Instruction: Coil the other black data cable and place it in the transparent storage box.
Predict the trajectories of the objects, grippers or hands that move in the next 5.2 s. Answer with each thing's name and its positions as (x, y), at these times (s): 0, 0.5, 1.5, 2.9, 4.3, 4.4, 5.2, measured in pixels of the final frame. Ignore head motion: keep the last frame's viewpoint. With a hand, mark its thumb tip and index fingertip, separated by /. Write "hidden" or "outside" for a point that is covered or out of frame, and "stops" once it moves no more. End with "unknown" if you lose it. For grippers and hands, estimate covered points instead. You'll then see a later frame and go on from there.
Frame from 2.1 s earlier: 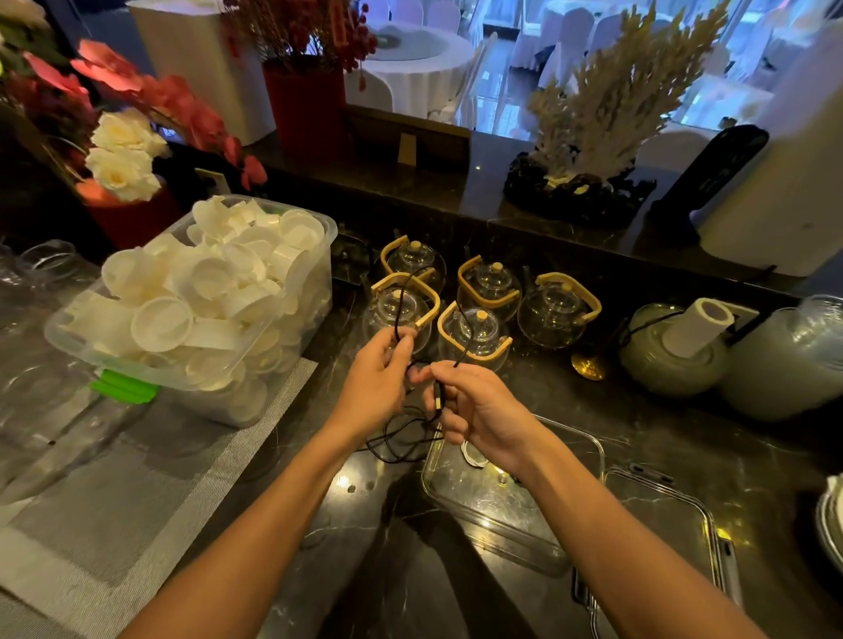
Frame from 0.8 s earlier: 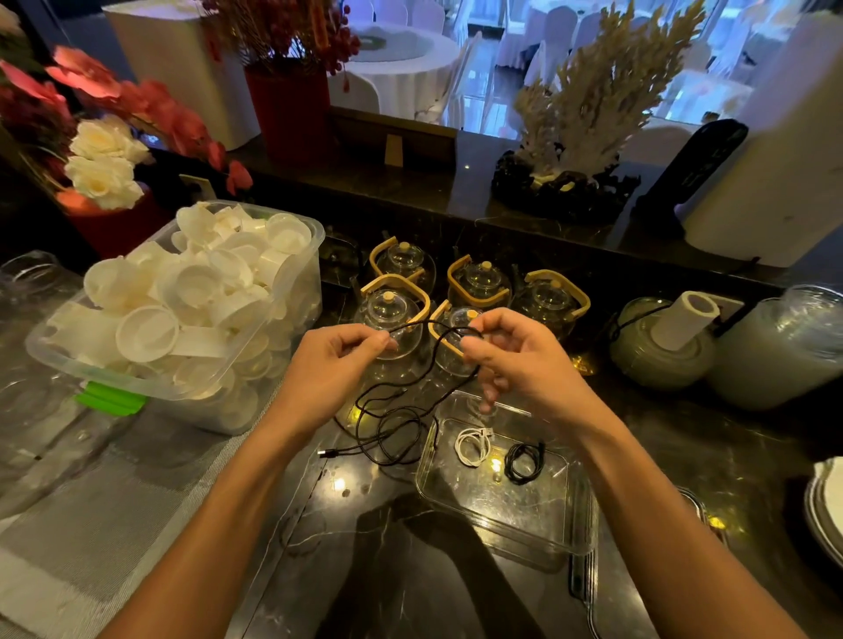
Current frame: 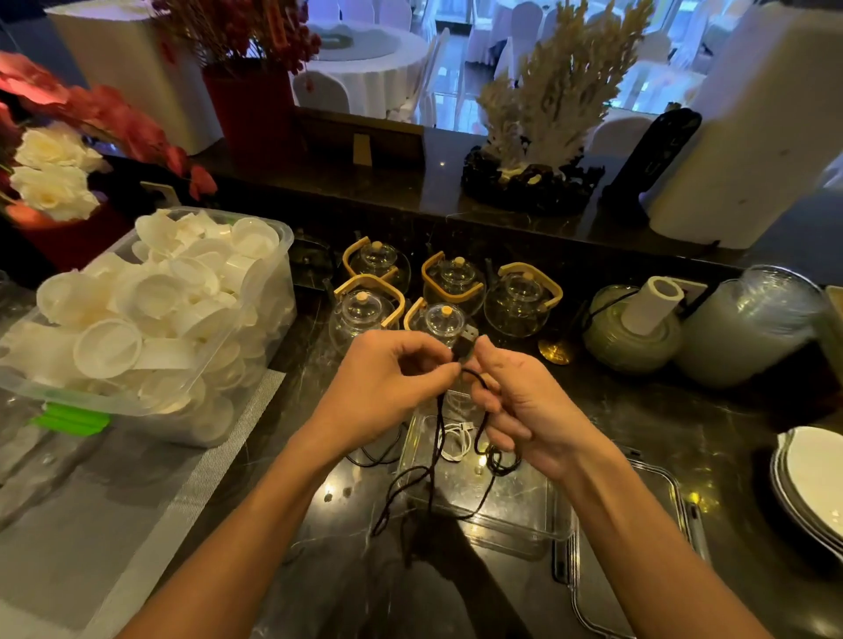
black USB data cable: (437, 441) (450, 392) (495, 476) (496, 483) (480, 421) (474, 402) (467, 373)
left hand: (456, 371)/(456, 363) (370, 278)/(386, 270) (509, 340)/(527, 346) (520, 373)/(544, 430) (497, 356)/(531, 384) (483, 353)/(516, 377) (418, 254)/(457, 256)
right hand: (476, 344)/(452, 378) (557, 362)/(556, 377) (509, 399)/(496, 424) (501, 392)/(518, 415) (520, 336)/(515, 355) (515, 338)/(505, 360) (512, 420)/(511, 447)

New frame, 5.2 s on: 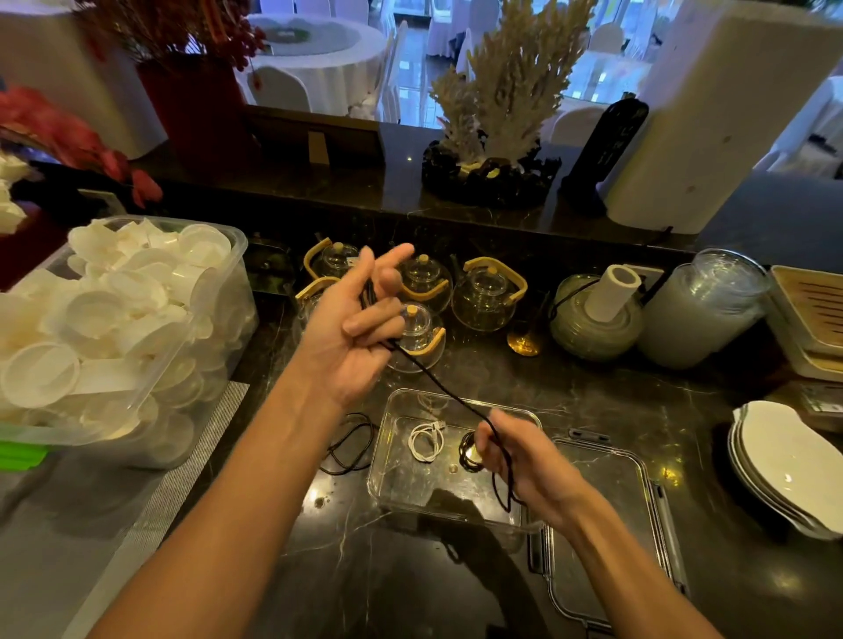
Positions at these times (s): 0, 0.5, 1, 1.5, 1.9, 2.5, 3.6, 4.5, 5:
black USB data cable: (428, 375) (370, 352) (358, 361) (340, 385) (318, 376) (336, 357) (423, 380) (432, 409) (416, 376)
left hand: (370, 257)/(413, 256) (267, 285)/(293, 289) (286, 261)/(325, 254) (255, 286)/(285, 275) (253, 291)/(284, 282) (229, 294)/(250, 282) (414, 294)/(451, 292) (451, 362)/(469, 408) (412, 304)/(431, 303)
right hand: (477, 419)/(477, 447) (593, 394)/(596, 376) (457, 405)/(452, 371) (386, 465)/(391, 480) (368, 475)/(374, 469) (403, 429)/(403, 441) (469, 384)/(439, 392) (454, 358)/(464, 392) (421, 379)/(418, 421)

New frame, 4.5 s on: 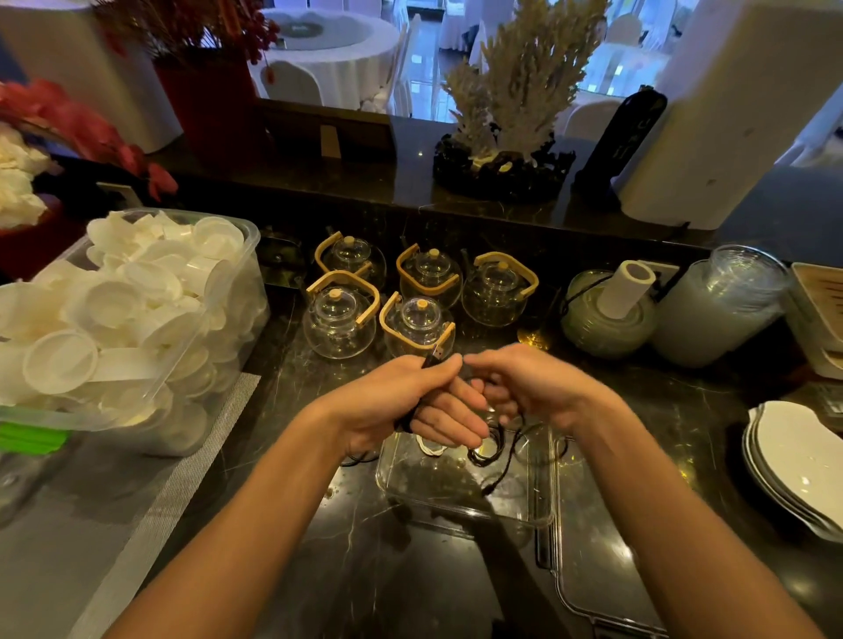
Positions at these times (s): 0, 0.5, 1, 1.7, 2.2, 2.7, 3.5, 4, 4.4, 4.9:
black USB data cable: (441, 402) (426, 368) (441, 389) (442, 383) (455, 388) (479, 418) (471, 411) (464, 406) (461, 406) (456, 409)
left hand: (461, 354)/(478, 401) (422, 296)/(441, 296) (470, 350)/(501, 384) (443, 327)/(470, 338) (461, 333)/(497, 347) (484, 358)/(472, 391) (481, 346)/(459, 385) (461, 346)/(468, 388) (453, 342)/(456, 385) (453, 352)/(452, 391)
right hand: (463, 351)/(474, 385) (430, 371)/(427, 414) (475, 360)/(491, 381) (453, 414)/(454, 456) (523, 405)/(508, 412) (492, 397)/(479, 397) (486, 409)/(474, 416) (456, 413)/(456, 405) (461, 403)/(475, 381) (447, 409)/(458, 392)

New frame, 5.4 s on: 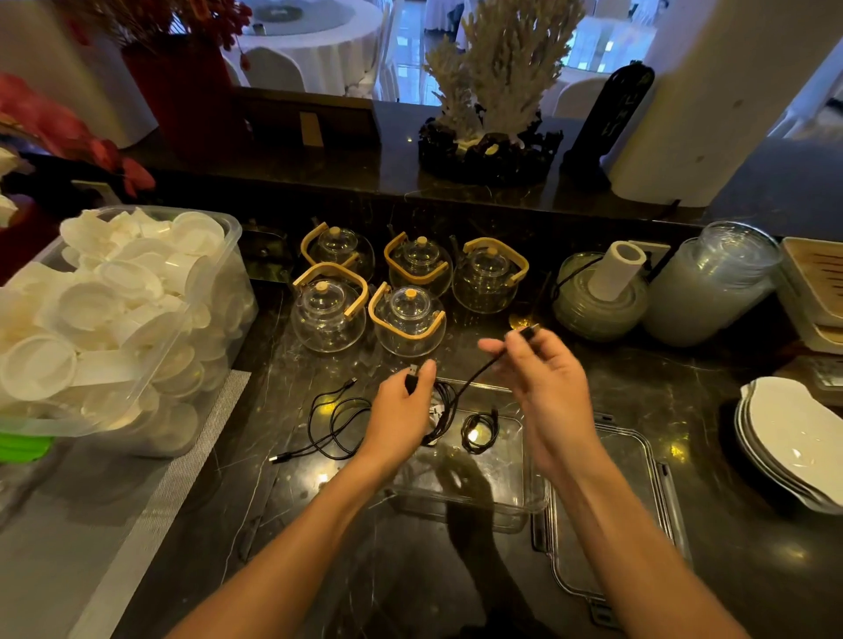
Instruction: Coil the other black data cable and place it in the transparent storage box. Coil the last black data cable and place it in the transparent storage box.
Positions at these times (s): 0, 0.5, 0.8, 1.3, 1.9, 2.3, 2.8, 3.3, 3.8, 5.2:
black USB data cable: (443, 406) (458, 406) (449, 404) (444, 414) (455, 433) (447, 430) (443, 430) (443, 432) (437, 439) (407, 467)
left hand: (431, 357)/(425, 395) (460, 349)/(450, 387) (446, 347)/(449, 384) (445, 364)/(450, 398) (472, 381)/(471, 416) (452, 372)/(439, 402) (446, 374)/(455, 425) (449, 374)/(459, 419) (450, 389)/(446, 426) (355, 380)/(356, 371)
right hand: (512, 338)/(503, 338) (463, 387)/(455, 395) (459, 393)/(444, 393) (450, 396)/(451, 386) (472, 388)/(462, 395) (458, 417)/(441, 424) (464, 404)/(461, 406) (445, 418)/(444, 404) (449, 413)/(450, 413) (439, 404)/(453, 418)

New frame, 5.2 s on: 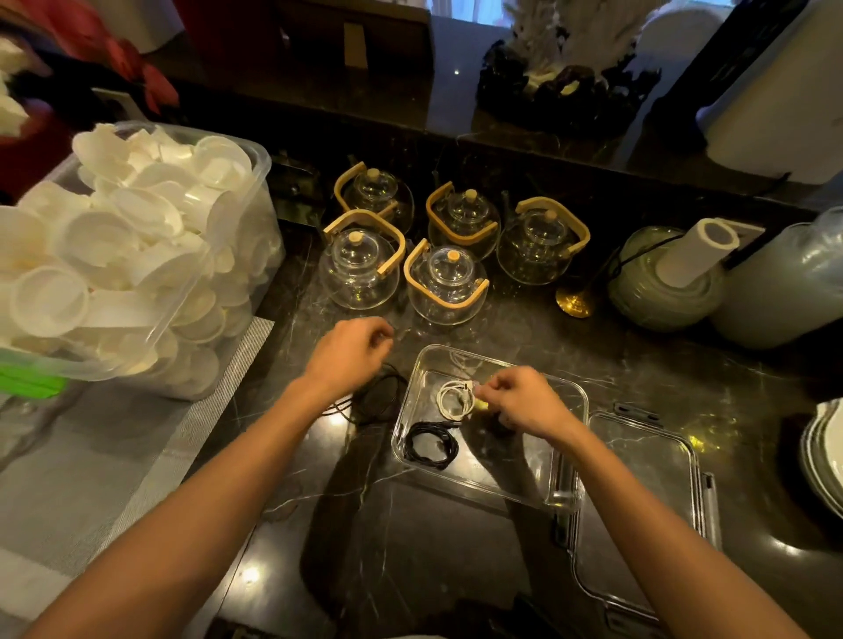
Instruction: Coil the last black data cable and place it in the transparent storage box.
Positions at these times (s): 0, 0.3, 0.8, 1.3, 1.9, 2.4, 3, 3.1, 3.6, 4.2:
black USB data cable: (371, 395) (371, 395) (362, 393) (364, 353) (393, 296) (406, 423) (423, 446) (423, 447) (408, 456) (390, 465)
left hand: (385, 347)/(387, 337) (362, 389)/(342, 366) (350, 380)/(340, 376) (354, 370)/(353, 380) (392, 206)/(433, 179) (449, 294)/(446, 272) (438, 336)/(459, 341) (435, 335)/(453, 351) (439, 374)/(452, 393) (427, 308)/(458, 314)
right hand: (473, 383)/(486, 400) (409, 333)/(412, 339) (379, 360)/(374, 341) (397, 268)/(392, 292) (339, 462)/(358, 486) (454, 359)/(465, 331) (474, 365)/(434, 324) (482, 362)/(435, 326) (423, 376)/(418, 357) (410, 371)/(395, 386)

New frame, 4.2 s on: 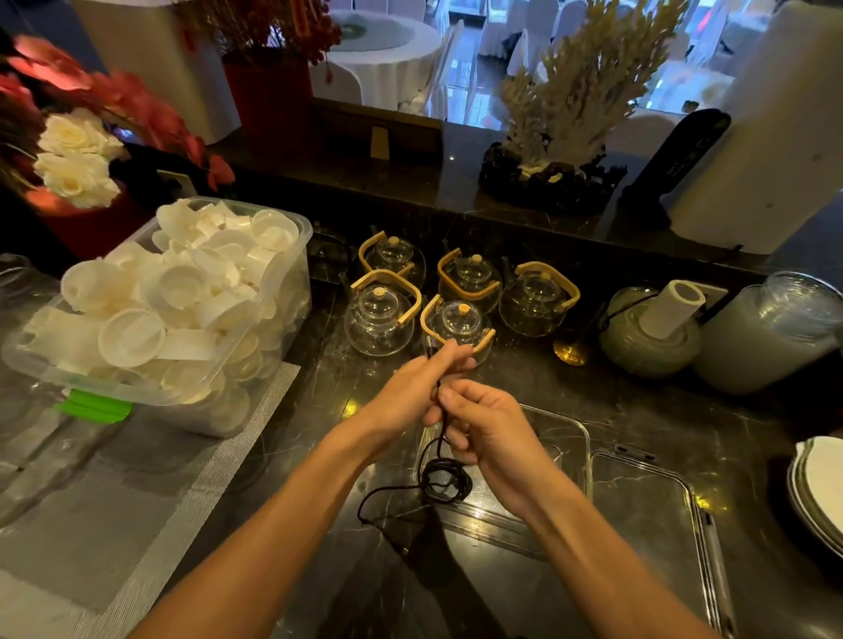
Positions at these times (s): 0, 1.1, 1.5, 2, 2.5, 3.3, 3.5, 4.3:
black USB data cable: (432, 464) (468, 458) (439, 395) (441, 415) (446, 396) (463, 421) (454, 421) (479, 419)
left hand: (455, 342)/(477, 350) (435, 360)/(477, 427) (422, 282)/(457, 285) (486, 345)/(525, 407) (445, 330)/(474, 343) (485, 375)/(505, 430) (472, 372)/(495, 404) (501, 366)/(486, 397)

